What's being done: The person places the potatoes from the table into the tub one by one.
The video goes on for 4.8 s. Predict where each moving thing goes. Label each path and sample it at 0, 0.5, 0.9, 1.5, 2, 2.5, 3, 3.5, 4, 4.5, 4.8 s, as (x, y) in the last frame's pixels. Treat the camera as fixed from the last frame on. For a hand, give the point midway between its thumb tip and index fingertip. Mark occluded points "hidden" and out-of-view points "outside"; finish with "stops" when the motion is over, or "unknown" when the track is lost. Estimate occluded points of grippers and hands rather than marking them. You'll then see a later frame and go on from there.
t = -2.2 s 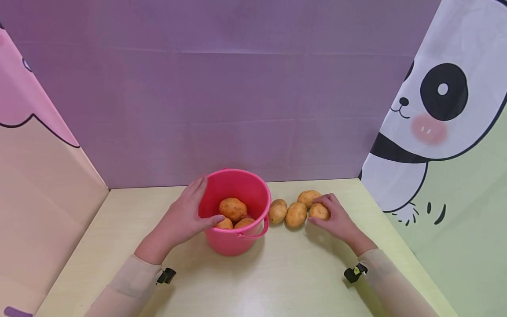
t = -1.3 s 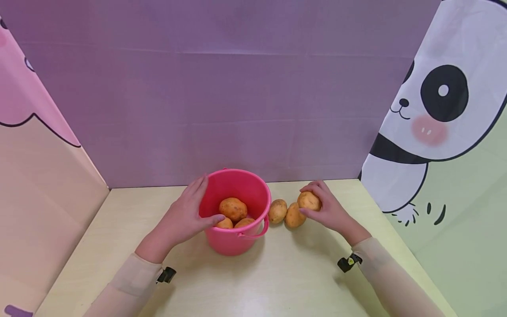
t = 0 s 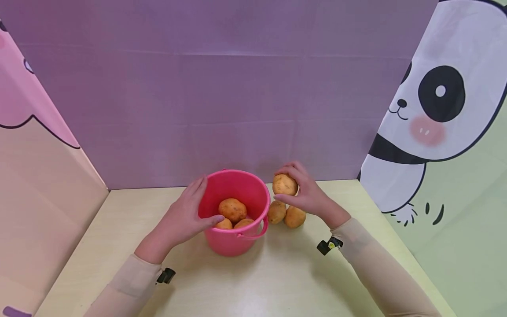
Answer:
yellow-brown potato: (285, 186) (272, 183) (260, 186) (245, 188) (234, 187) (227, 186) (227, 201) (247, 208) stops
right hand: (267, 186) (253, 185) (243, 187) (228, 190) (217, 189) (210, 188) (211, 188) (218, 185) (255, 184) (273, 191) (279, 193)

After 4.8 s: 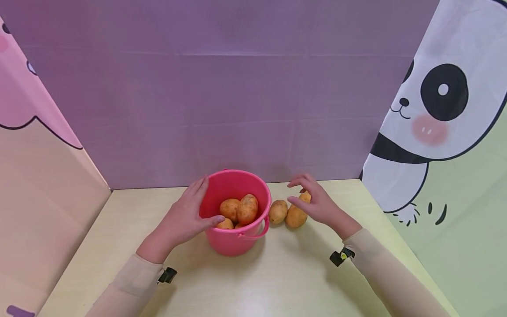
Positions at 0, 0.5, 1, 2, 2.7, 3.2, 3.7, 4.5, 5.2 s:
yellow-brown potato: (296, 216) (296, 216) (296, 216) (296, 216) (297, 219) (298, 220) (301, 217) (299, 208) (294, 194)
right hand: (280, 193) (284, 198) (284, 204) (282, 211) (282, 218) (283, 219) (286, 214) (283, 205) (278, 191)

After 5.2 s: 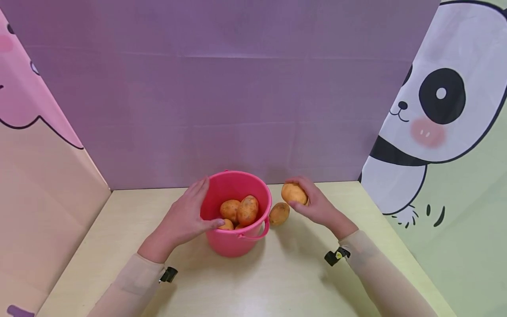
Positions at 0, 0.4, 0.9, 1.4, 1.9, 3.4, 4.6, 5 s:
yellow-brown potato: (294, 195) (290, 188) (276, 183) (264, 183) (250, 182) (225, 187) (225, 217) (225, 217)
right hand: (278, 192) (274, 186) (261, 182) (249, 182) (235, 182) (211, 187) (222, 185) (243, 184)

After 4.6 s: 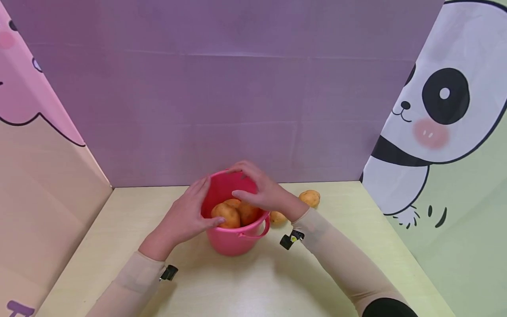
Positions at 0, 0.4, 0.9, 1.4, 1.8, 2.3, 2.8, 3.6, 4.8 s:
yellow-brown potato: (278, 217) (278, 217) (278, 217) (278, 217) (278, 217) (278, 217) (278, 217) (282, 213) (286, 207)
right hand: (223, 183) (244, 183) (265, 183) (274, 188) (275, 193) (273, 199) (271, 202) (270, 207) (274, 202)

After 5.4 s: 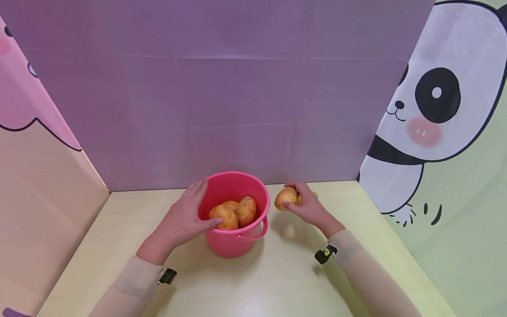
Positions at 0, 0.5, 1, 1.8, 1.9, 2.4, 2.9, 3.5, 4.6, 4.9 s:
yellow-brown potato: (286, 198) (288, 189) (287, 182) (275, 174) (271, 173) (254, 172) (240, 173) (229, 176) (225, 189) (215, 207)
right hand: (276, 194) (277, 186) (277, 179) (265, 172) (261, 172) (244, 171) (232, 173) (221, 175) stops

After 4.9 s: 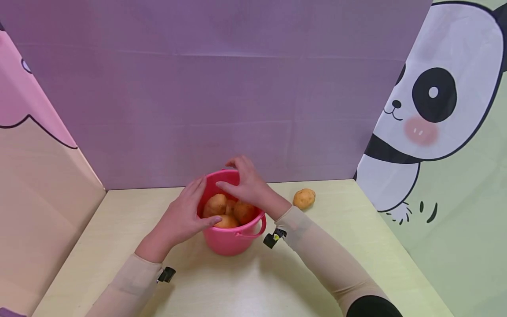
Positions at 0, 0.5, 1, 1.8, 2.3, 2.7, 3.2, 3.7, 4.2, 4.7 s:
right hand: (217, 176) (220, 173) (248, 167) (282, 175) (293, 179) (293, 185) (289, 191) (286, 195) stops

